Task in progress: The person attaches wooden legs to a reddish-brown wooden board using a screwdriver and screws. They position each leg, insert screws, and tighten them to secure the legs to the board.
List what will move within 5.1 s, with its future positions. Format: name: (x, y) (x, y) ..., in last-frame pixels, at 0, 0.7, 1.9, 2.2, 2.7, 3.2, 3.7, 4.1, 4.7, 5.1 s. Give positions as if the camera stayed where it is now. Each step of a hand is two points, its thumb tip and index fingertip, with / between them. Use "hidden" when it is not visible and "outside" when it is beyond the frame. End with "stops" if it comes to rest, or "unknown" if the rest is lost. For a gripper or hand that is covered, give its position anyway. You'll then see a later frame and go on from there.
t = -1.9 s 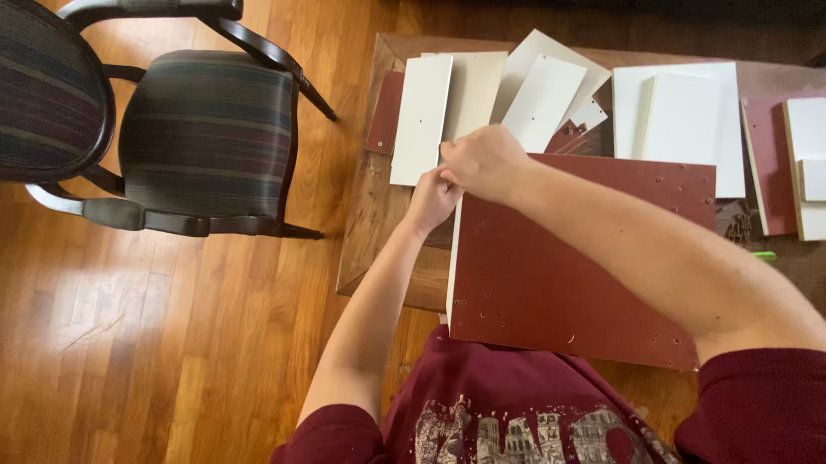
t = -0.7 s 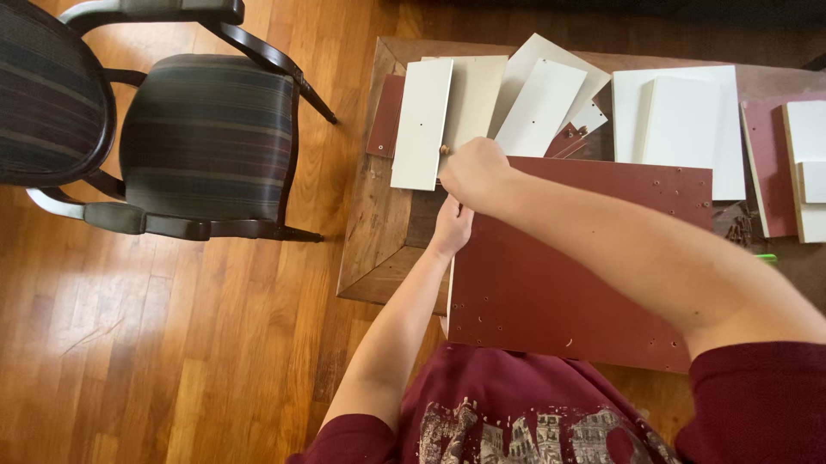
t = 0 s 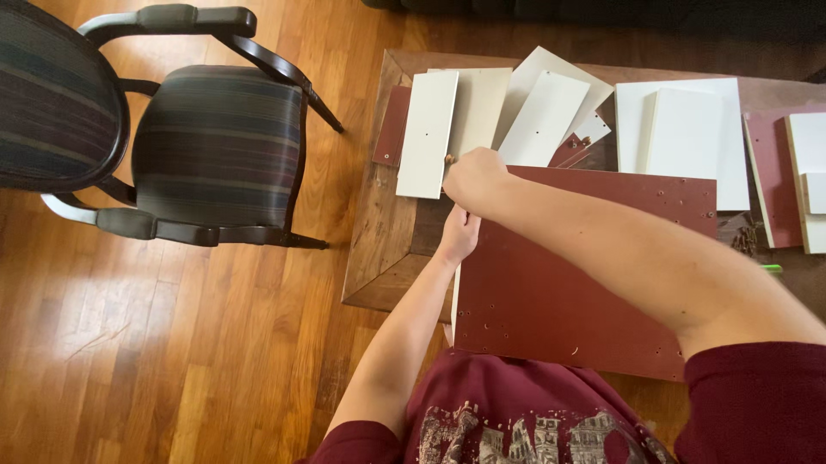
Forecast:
wooden leg with metal mounting plate: hidden hidden (762, 341) (762, 341) (724, 311) (733, 308) (822, 309) (747, 289) (666, 261) (642, 250)
black-handled screwdriver: (450, 161) (456, 157) (698, 283) (731, 319) (731, 301) (746, 306) (815, 328) (749, 304) (677, 290) (680, 259)
left hand: (479, 205)/(484, 199) (481, 205)/(481, 190) (589, 255)/(594, 220) (708, 328)/(726, 307) (719, 346)/(718, 334) (675, 327)/(665, 310) (794, 303)/(788, 288) (743, 298)/(731, 280) (622, 282)/(614, 257) (536, 253)/(546, 235)
right hand: (482, 199)/(480, 197) (483, 194)/(481, 191) (690, 274)/(702, 264) (729, 317)/(728, 301) (733, 312)/(747, 313) (740, 311)/(746, 305) outside/(823, 294) (765, 266)/(749, 264) (683, 255)/(667, 242) (635, 252)/(652, 232)

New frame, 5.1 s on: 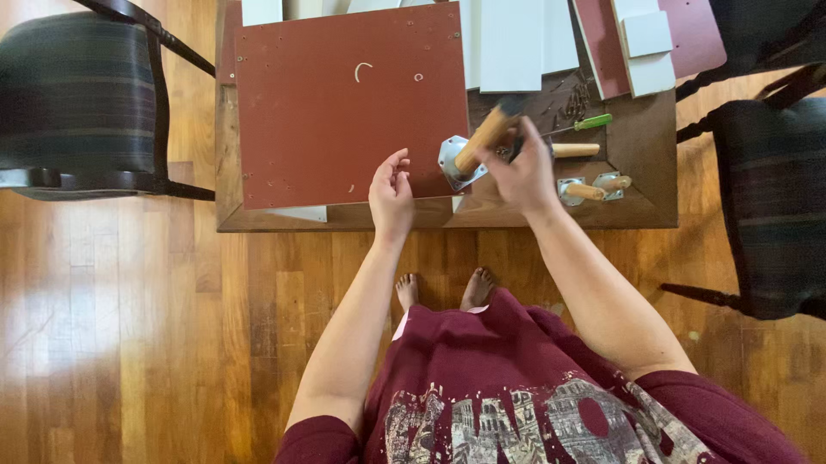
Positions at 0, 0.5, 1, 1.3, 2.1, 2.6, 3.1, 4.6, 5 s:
wooden leg with metal mounting plate: (480, 142) (470, 137) (460, 133) (475, 128) (472, 129) (467, 121) (473, 129) (497, 146) (491, 145)
black-handled screwdriver: (519, 144) (493, 143) (480, 143) (495, 137) (494, 134) (482, 106) (510, 116) (528, 161) (530, 161)
left hand: (400, 172)/(406, 151) (422, 161)/(428, 144) (429, 162)/(436, 143) (425, 159)/(433, 139) (425, 159)/(434, 139) (450, 139)/(458, 108) (473, 147)/(467, 112) (492, 165)/(493, 135) (488, 161)/(489, 131)
right hand: (479, 147)/(491, 123) (465, 151)/(479, 116) (459, 144)/(473, 112) (476, 141)/(488, 107) (471, 142)/(485, 109) (459, 129)/(470, 96) (485, 133)/(491, 111) (513, 166)/(510, 162) (517, 166)/(513, 160)

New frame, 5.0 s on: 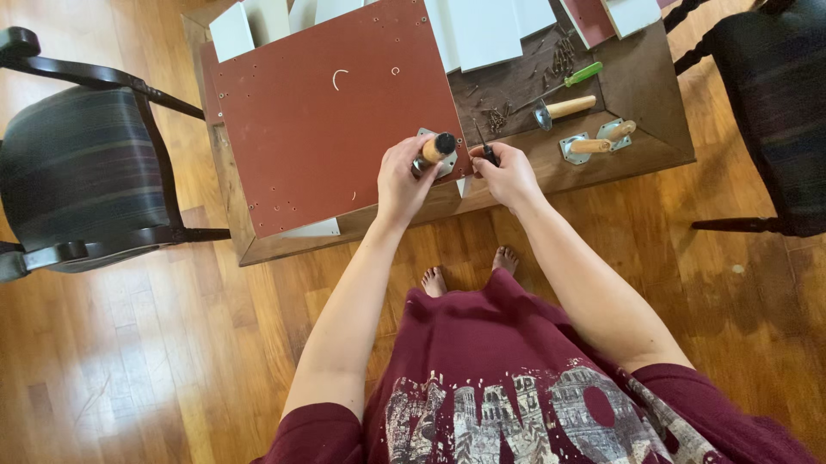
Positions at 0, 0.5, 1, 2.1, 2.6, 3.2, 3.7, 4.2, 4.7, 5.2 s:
wooden leg with metal mounting plate: (435, 150) (446, 154) (445, 156) (467, 156) stops
black-handled screwdriver: (488, 152) (486, 152) (485, 155) (496, 150) (561, 144) (532, 148) (528, 150) (549, 139) (474, 146) (393, 167)
small dark screw: hidden hidden hidden hidden hidden hidden (515, 152) (529, 134) (452, 160) (416, 175)
left hand: (438, 165)/(429, 136) (445, 170)/(442, 140) (446, 172)/(441, 140) (473, 222)/(472, 211) (538, 176)/(542, 164) (509, 158)/(504, 156) (515, 153)/(512, 152) (527, 137)/(528, 132) (469, 191)/(446, 164) (437, 230)/(419, 211)
right hand: (475, 160)/(471, 154) (472, 160)/(470, 155) (465, 163)/(469, 157) (478, 155)/(486, 154) (551, 149)/(553, 149) (522, 152)/(532, 156) (524, 154)/(529, 157) (533, 135)/(532, 140) (463, 165)/(465, 168) (391, 189)/(398, 186)

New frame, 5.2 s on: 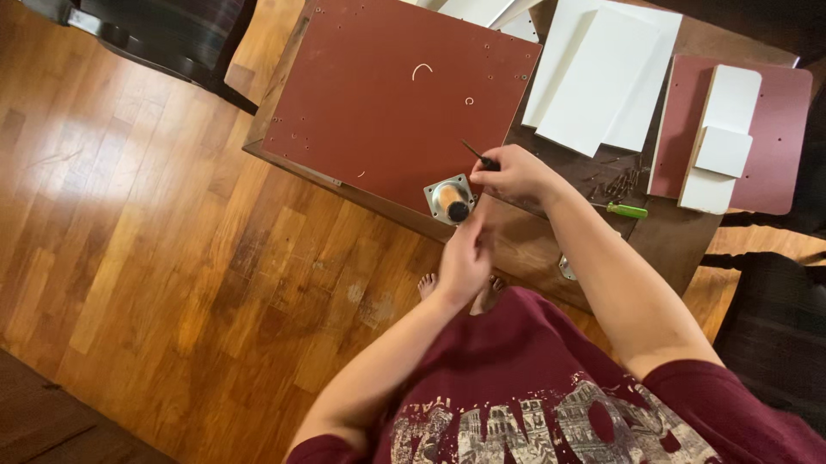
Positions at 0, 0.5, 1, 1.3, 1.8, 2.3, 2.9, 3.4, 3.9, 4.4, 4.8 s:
black-handled screwdriver: (487, 161) (470, 154) (458, 155) (458, 152) (465, 150) (470, 168) hidden hidden hidden hidden hidden
small dark screw: (501, 182) (464, 172) (455, 173) (455, 175) (453, 180) hidden hidden hidden hidden hidden hidden
left hand: (489, 239)/(487, 214) (451, 214)/(454, 177) (447, 210)/(444, 178) (448, 212)/(446, 180) (451, 215)/(446, 184) (454, 216)/(448, 185) (454, 214)/(448, 185) (456, 215)/(449, 186) (441, 173)/(445, 158) (451, 180)/(459, 166) (459, 177)/(467, 168)
right hand: (472, 177)/(477, 179) (468, 172)/(471, 174) (461, 173)/(466, 172) (460, 177)/(467, 170) (464, 178)/(473, 169) (494, 175)/(483, 168) (482, 179)/(482, 179) (471, 182)/(460, 171) (442, 158)/(456, 147) (466, 166)/(467, 155) (466, 169)/(459, 156)

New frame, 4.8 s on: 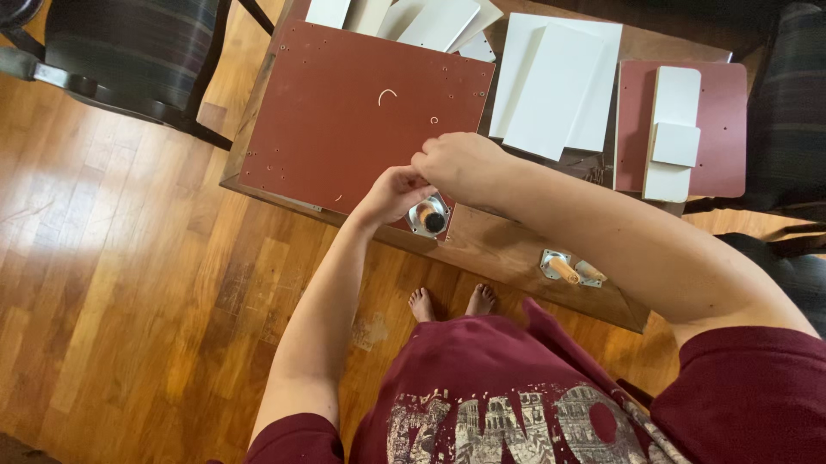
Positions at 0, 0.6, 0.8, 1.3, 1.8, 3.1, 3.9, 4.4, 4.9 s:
black-handled screwdriver: hidden hidden hidden hidden hidden hidden hidden (453, 166) (573, 206)
left hand: (432, 191)/(438, 181) (431, 192)/(439, 179) (432, 188)/(440, 180) (432, 189)/(440, 177) (434, 189)/(440, 182) (426, 189)/(431, 190) (391, 208)/(400, 183) (461, 268)/(473, 264) (515, 232)/(518, 226)
right hand: (438, 183)/(430, 171) (427, 187)/(440, 172) (429, 188)/(436, 174) (430, 188)/(431, 174) (439, 190)/(434, 176) (439, 186)/(437, 178) (418, 206)/(423, 190) (452, 179)/(457, 170) (566, 196)/(566, 195)

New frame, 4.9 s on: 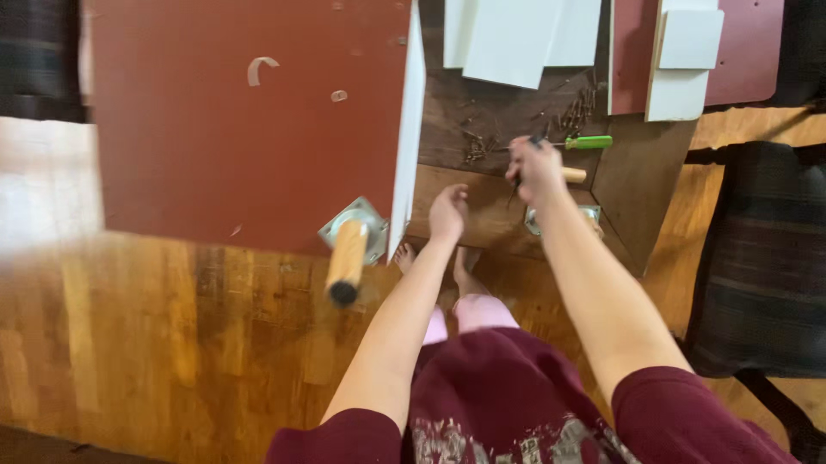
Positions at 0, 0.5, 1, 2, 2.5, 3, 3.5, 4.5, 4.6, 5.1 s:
black-handled screwdriver: (527, 157) (502, 190) (522, 202) (524, 202) (454, 257) (380, 222) (380, 215) (374, 222) (369, 229) (359, 239)
small dark screw: hidden (475, 181) (471, 186) (496, 209) (409, 267) (381, 280) (351, 293) (366, 250) (365, 254) (364, 258)
left hand: (463, 194)/(467, 185) (478, 183)/(472, 177) (471, 188)/(469, 185) (493, 217)/(490, 211) (404, 291)/(399, 279) (343, 296)/(327, 292) (364, 299)/(356, 288) (376, 253)/(366, 223) (380, 252)/(363, 219) (386, 263)/(361, 223)
right hand: (516, 145)/(517, 142) (491, 191)/(490, 190) (509, 196)/(507, 194) (503, 209)/(500, 209) (421, 260)/(423, 256) (366, 241)/(375, 231) (378, 230)/(384, 216) (349, 230)/(362, 216) (343, 239)/(358, 225) (335, 252)/(351, 236)

